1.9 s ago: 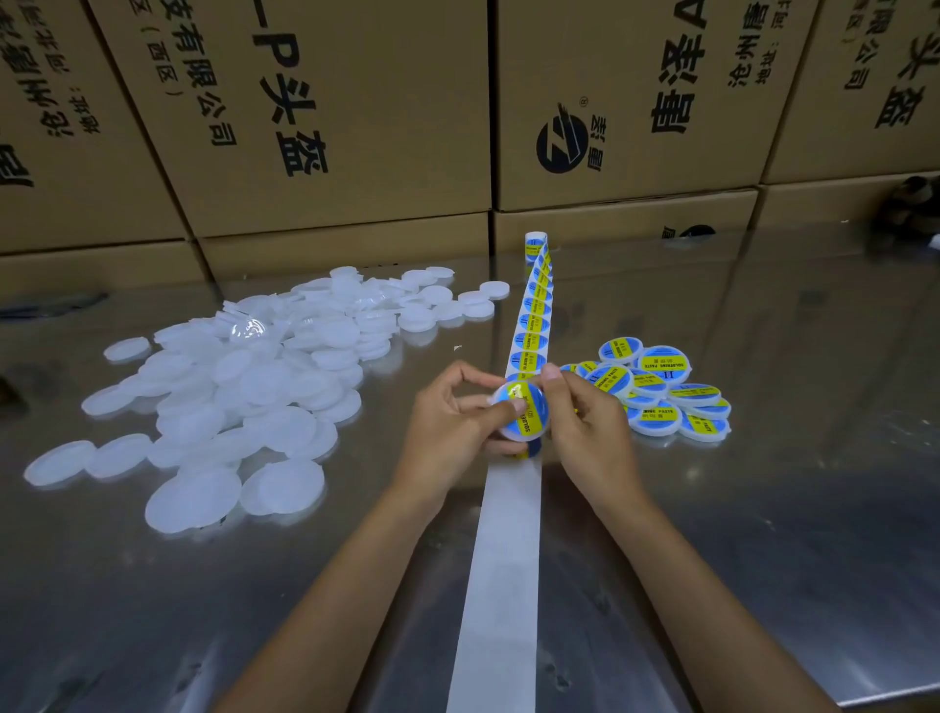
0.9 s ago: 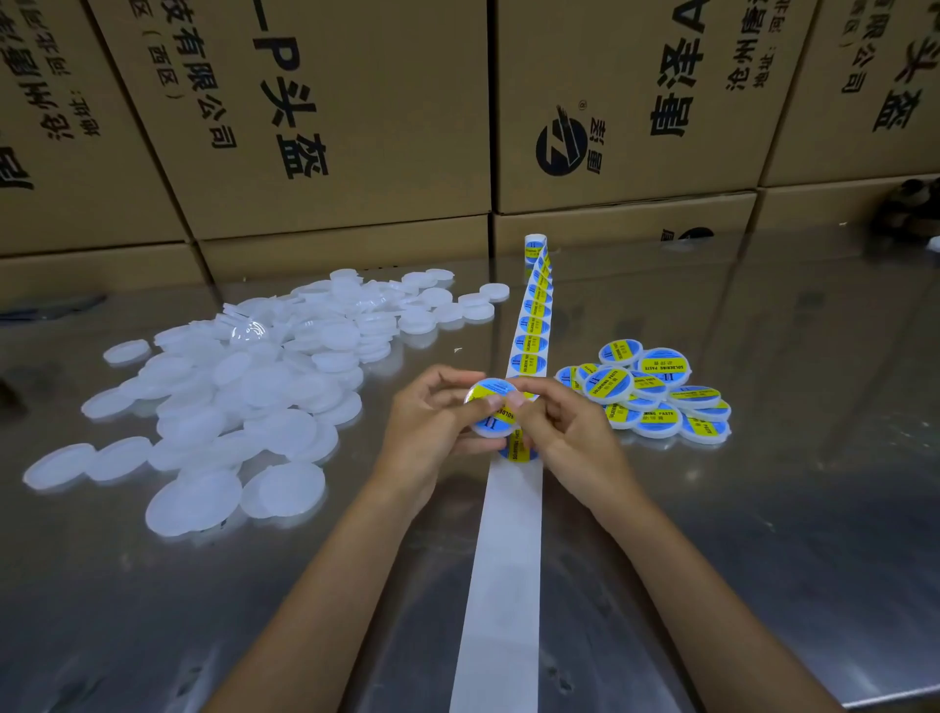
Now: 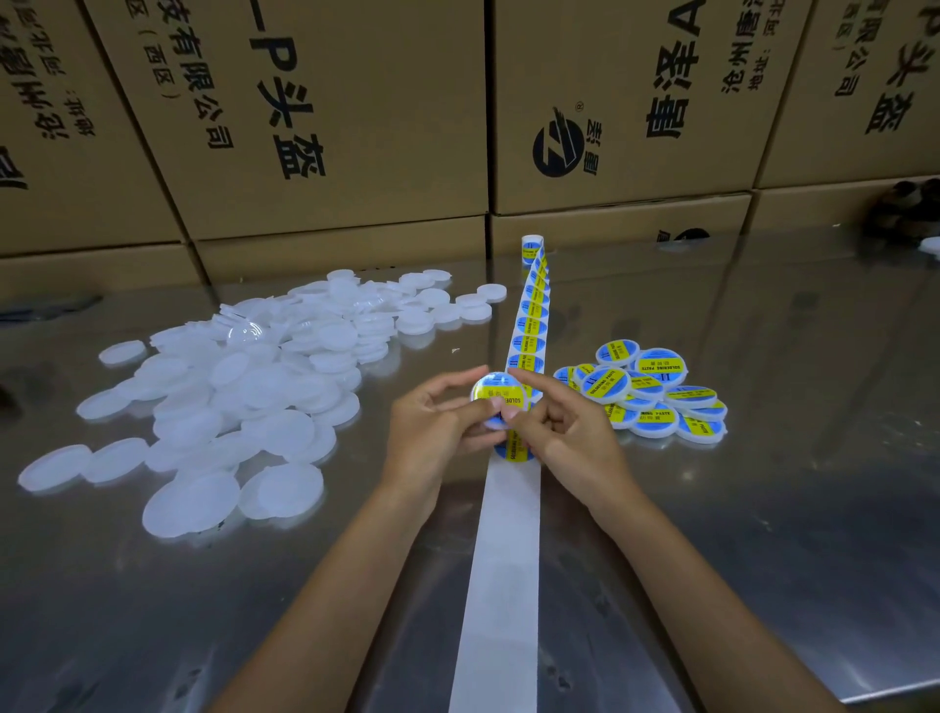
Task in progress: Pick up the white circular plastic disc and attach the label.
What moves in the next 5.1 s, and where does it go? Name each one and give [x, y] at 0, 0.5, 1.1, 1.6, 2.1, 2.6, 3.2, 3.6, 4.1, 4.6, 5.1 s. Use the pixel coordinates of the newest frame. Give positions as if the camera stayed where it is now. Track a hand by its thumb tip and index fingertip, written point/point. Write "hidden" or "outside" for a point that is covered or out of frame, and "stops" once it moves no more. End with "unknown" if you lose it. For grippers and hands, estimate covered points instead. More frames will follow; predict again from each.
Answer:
white plastic disc with blue-yellow label: [501, 400] [574, 378] [599, 381] stops
white plastic disc: hidden hidden hidden [336, 402] [410, 389] [459, 397] [469, 405] [471, 407] [496, 411] [509, 412] [510, 404]
long paper strip of round labels: [514, 469] [514, 469] [514, 469] [514, 469] [506, 477] [493, 495] [486, 495] [484, 491] [500, 475] stops
round blue-yellow label: hidden [517, 445] [517, 445] [517, 445] [509, 452] [489, 472] [486, 467] [486, 462] [512, 406] [514, 410] [510, 402]
left hand: [504, 402]/[491, 370] [474, 387]/[482, 376] [350, 389]/[340, 358] [335, 400]/[339, 386] [401, 372]/[407, 378] [452, 392]/[459, 390] [462, 398]/[471, 397] [461, 401]/[472, 397] [477, 398]/[504, 377] [488, 404]/[515, 376] [485, 396]/[511, 371]
right hand: [508, 407]/[508, 368] [579, 388]/[591, 352] [577, 405]/[565, 385] [560, 409]/[544, 404] [512, 439]/[509, 415] [492, 460]/[488, 437] [485, 456]/[488, 444] [496, 450]/[499, 444] [510, 406]/[532, 392] [506, 411]/[529, 392] [490, 410]/[528, 387]

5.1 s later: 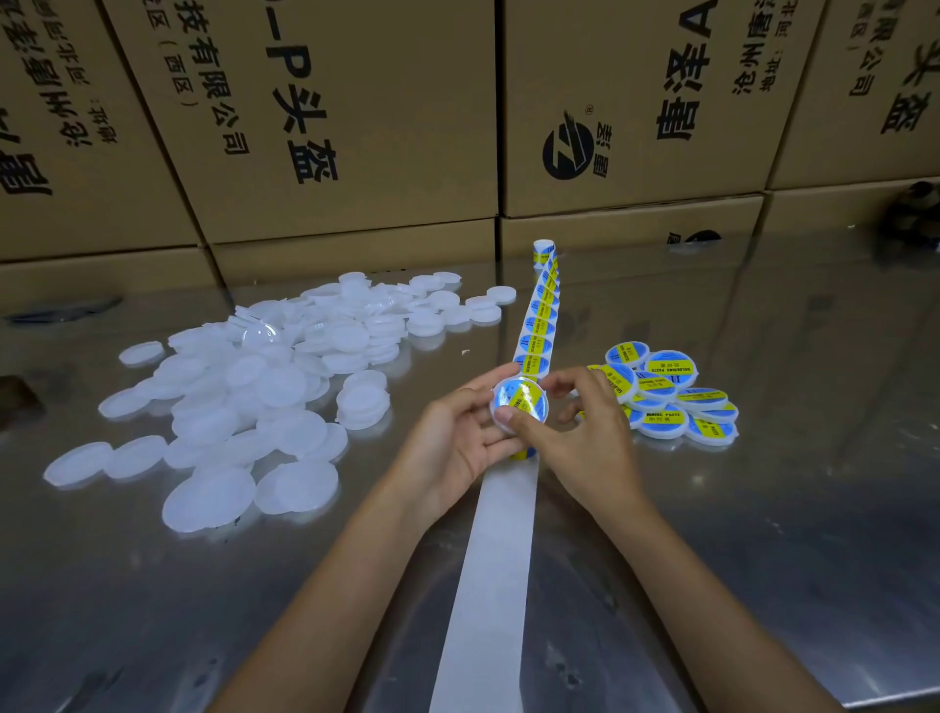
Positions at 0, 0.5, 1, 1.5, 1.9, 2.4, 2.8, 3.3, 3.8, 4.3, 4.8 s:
white plastic disc: [520, 404] [527, 410] [524, 415] [509, 418] [513, 420] [598, 373] [632, 362] [639, 370] stops
white plastic disc: [361, 400] [361, 400] [361, 400] [361, 400] [361, 400] [361, 400] [361, 400] [368, 401] [392, 372] [476, 387] [491, 401]
long paper strip of round labels: [510, 473] [510, 473] [510, 473] [510, 473] [510, 473] [510, 473] [510, 473] [510, 473] [506, 487] [503, 501] [506, 478]
round blue-yellow label: [520, 403] [527, 410] [524, 415] [509, 418] [513, 420] [598, 372] [632, 359] [639, 368] stops
round blue-yellow label: hidden hidden hidden hidden hidden [517, 443] [517, 443] [517, 443] [509, 457] [497, 469] [511, 410]
left hand: [495, 396]/[521, 372] [499, 401]/[534, 377] [501, 400]/[534, 382] [490, 394]/[523, 384] [507, 414]/[520, 388] [506, 397]/[486, 365] [471, 392]/[468, 367] [381, 407]/[360, 376] [384, 354]/[390, 365] [454, 385]/[461, 388] [472, 404]/[486, 403]
right hand: [500, 410]/[538, 388] [500, 413]/[547, 402] [536, 385]/[560, 410] [528, 394]/[541, 413] [525, 399]/[541, 413] [603, 372]/[616, 364] [641, 375]/[656, 365] [574, 394]/[560, 380] [510, 448]/[515, 431] [496, 467]/[504, 450] [518, 409]/[528, 403]

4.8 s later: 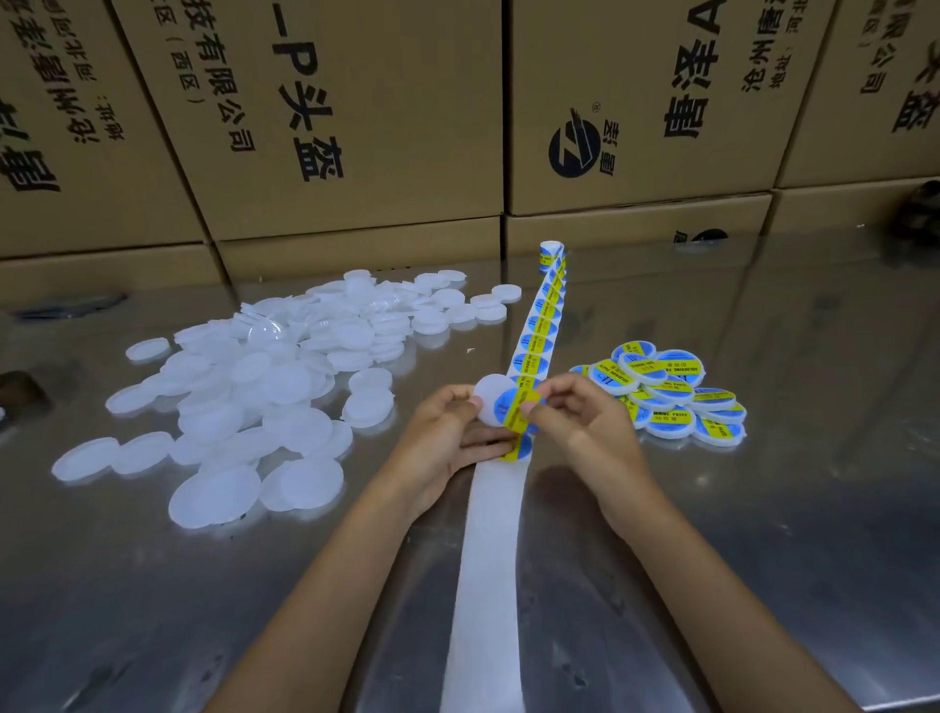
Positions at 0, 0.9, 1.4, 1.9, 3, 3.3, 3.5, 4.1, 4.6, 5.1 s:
white plastic disc: [496, 400] [532, 406] [539, 396] [534, 421] [510, 416] [509, 420] [522, 410] [510, 412] [675, 375] [684, 379]
round blue-yellow label: [517, 409] [540, 404] [540, 395] [534, 421] [510, 416] [509, 420] [522, 410] [510, 412] [675, 373] [684, 376]
left hand: [478, 403]/[491, 402] [521, 407]/[536, 387] [513, 395]/[539, 382] [537, 426]/[541, 383] [509, 402]/[506, 385] [508, 391]/[509, 389] [526, 416]/[530, 380] [495, 383]/[502, 380] [480, 397]/[484, 382] [390, 407]/[370, 386]
right hand: [524, 408]/[535, 401] [533, 404]/[553, 392] [520, 393]/[549, 391] [558, 380]/[547, 409] [512, 406]/[507, 383] [510, 415]/[506, 382] [543, 396]/[525, 377] [517, 416]/[517, 381] [640, 386]/[699, 370] [569, 409]/[555, 383]

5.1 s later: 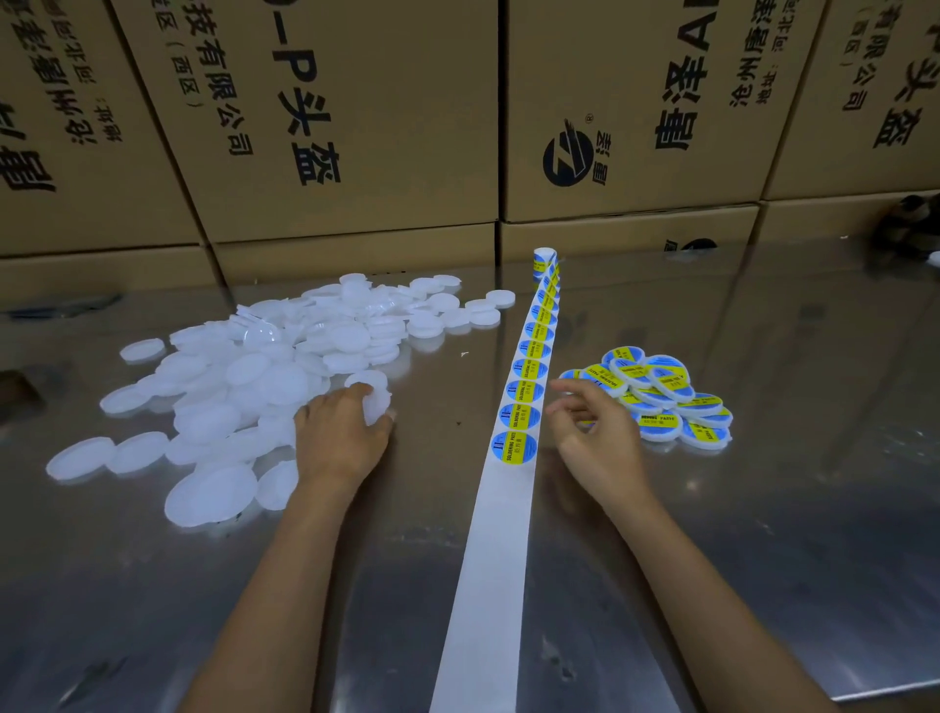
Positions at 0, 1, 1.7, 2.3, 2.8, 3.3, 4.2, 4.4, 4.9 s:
white plastic disc: [369, 406] [458, 390] [480, 403] [509, 404] [523, 410] [521, 396] [491, 411] [498, 410] [502, 415]
long paper strip of round labels: [508, 481] [496, 504] [496, 499] [503, 475] stops
round blue-yellow label: [514, 447] [497, 478] [496, 463] [532, 409] [530, 411] [523, 395] [491, 412] [498, 410] [501, 416]
left hand: [385, 409]/[365, 389] [456, 396]/[462, 391] [471, 419]/[491, 399] [491, 426]/[516, 378] [514, 430]/[531, 380] [506, 417]/[527, 368] [489, 381]/[468, 391] [493, 377]/[475, 392] [505, 414]/[492, 392]
right hand: [560, 412]/[546, 386] [491, 478]/[491, 431] [496, 457]/[499, 445] [524, 410]/[540, 394] [524, 413]/[541, 399] [512, 400]/[545, 378] [494, 411]/[492, 399] [499, 413]/[498, 386] [543, 389]/[514, 405]

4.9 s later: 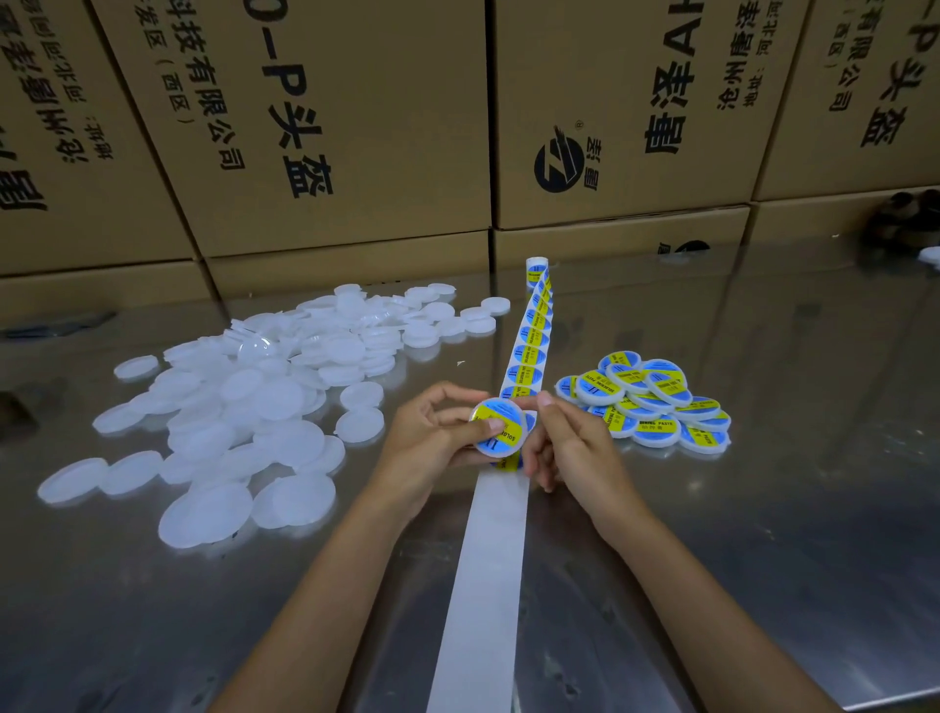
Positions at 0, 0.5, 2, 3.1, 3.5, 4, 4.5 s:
white plastic disc: [498, 426] [505, 419] [646, 379] [671, 384] stops
white plastic disc: [358, 426] [358, 426] [358, 426] [405, 406] [442, 415] [483, 413] [482, 411]
long paper strip of round labels: [502, 487] [502, 487] [502, 487] [500, 494] [505, 498] [496, 507] [511, 505]
round blue-yellow label: [498, 426] [505, 419] [646, 376] [671, 381] stops
round blue-yellow label: hidden hidden [510, 455] [504, 464] [503, 467] [496, 476] [503, 471]
left hand: [502, 424]/[488, 402] [492, 400]/[470, 408] [480, 403]/[477, 374] [390, 391]/[393, 394] [439, 411]/[443, 404] [477, 409]/[478, 409] [476, 408]/[479, 410]
right hand: [540, 398]/[511, 414] [507, 421]/[500, 391] [641, 407]/[664, 373] [514, 457]/[513, 436] [509, 458]/[508, 433] [502, 464]/[506, 453] [508, 463]/[501, 449]

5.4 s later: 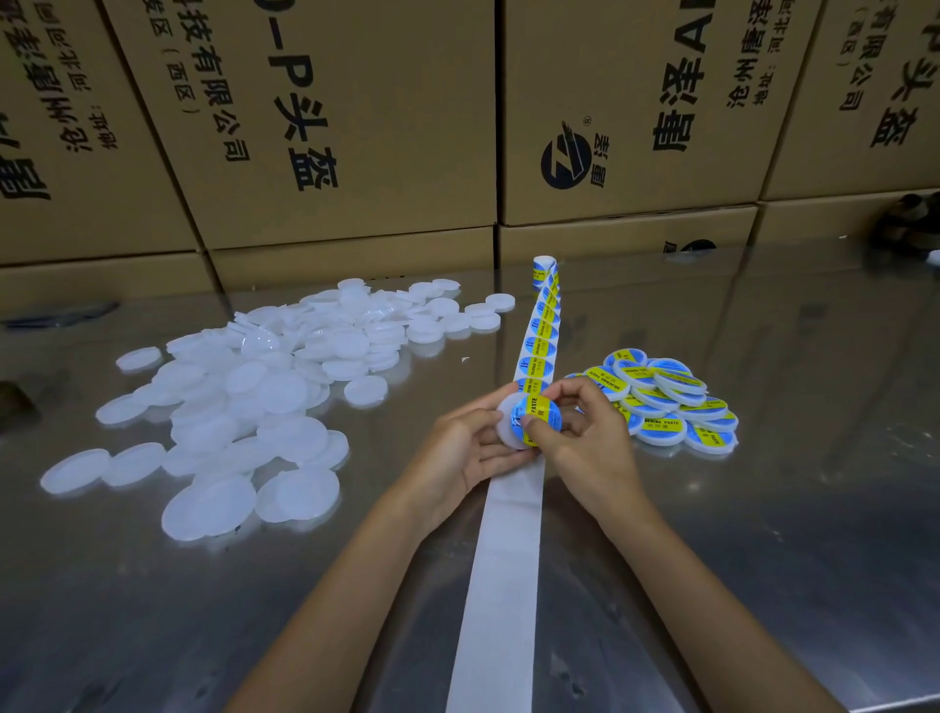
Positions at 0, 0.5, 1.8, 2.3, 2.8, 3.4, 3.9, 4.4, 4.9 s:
white plastic disc: [521, 420] [528, 423] [503, 404] [503, 408] [506, 421] [519, 423] [509, 424] [627, 371] [642, 375]
round blue-yellow label: [536, 418] [532, 421] [506, 403] [503, 408] [507, 419] [519, 423] [509, 424] [629, 368] [642, 372]
left hand: [500, 421]/[528, 391] [505, 420]/[532, 388] [511, 403]/[502, 377] [508, 389]/[506, 381] [507, 399]/[491, 403] [525, 412]/[508, 399] [506, 389]/[486, 404] [498, 414]/[490, 375] [404, 404]/[403, 367]
right hand: [524, 418]/[545, 401] [521, 417]/[534, 401] [501, 417]/[516, 408] [524, 405]/[530, 445] [505, 419]/[544, 454] [522, 399]/[527, 436] [511, 413]/[539, 451] [622, 385]/[597, 399] [602, 398]/[582, 396]

